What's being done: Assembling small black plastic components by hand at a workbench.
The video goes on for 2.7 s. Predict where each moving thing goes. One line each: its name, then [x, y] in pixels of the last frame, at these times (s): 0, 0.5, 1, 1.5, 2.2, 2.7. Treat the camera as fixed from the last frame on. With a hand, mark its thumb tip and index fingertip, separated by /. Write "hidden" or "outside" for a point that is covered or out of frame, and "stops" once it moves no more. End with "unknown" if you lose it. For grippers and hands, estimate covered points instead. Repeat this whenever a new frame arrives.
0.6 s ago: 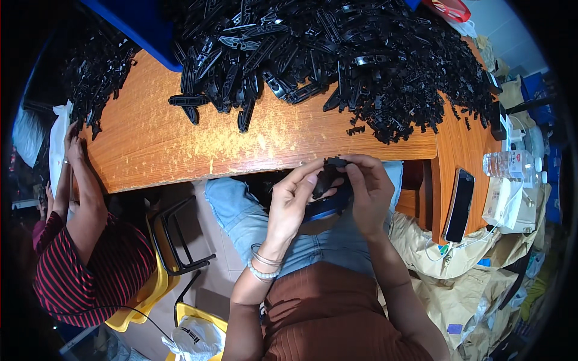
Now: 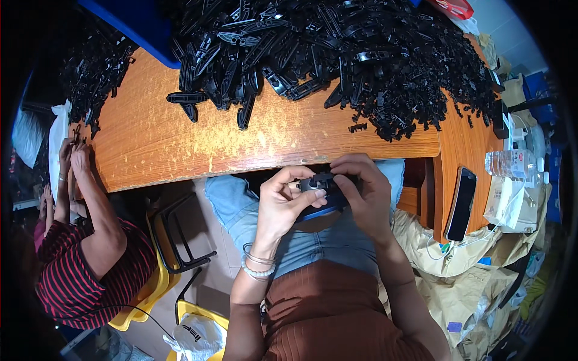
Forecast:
long black plastic shell: [335, 96] [335, 96] [335, 96] [335, 94] [318, 165] [320, 169]
small black plastic clip: [358, 127] [358, 127] [358, 127] [358, 128] [325, 161] [326, 168]
left hand: [319, 191]/[314, 175] [325, 187]/[321, 171] [320, 186]/[319, 176] [334, 101]/[329, 89] [317, 175]/[317, 158] [321, 178]/[321, 167]
right hand: [339, 178]/[336, 172] [345, 179]/[344, 172] [336, 191]/[334, 174] [361, 133]/[359, 127] [336, 169]/[336, 160] [331, 180]/[329, 166]

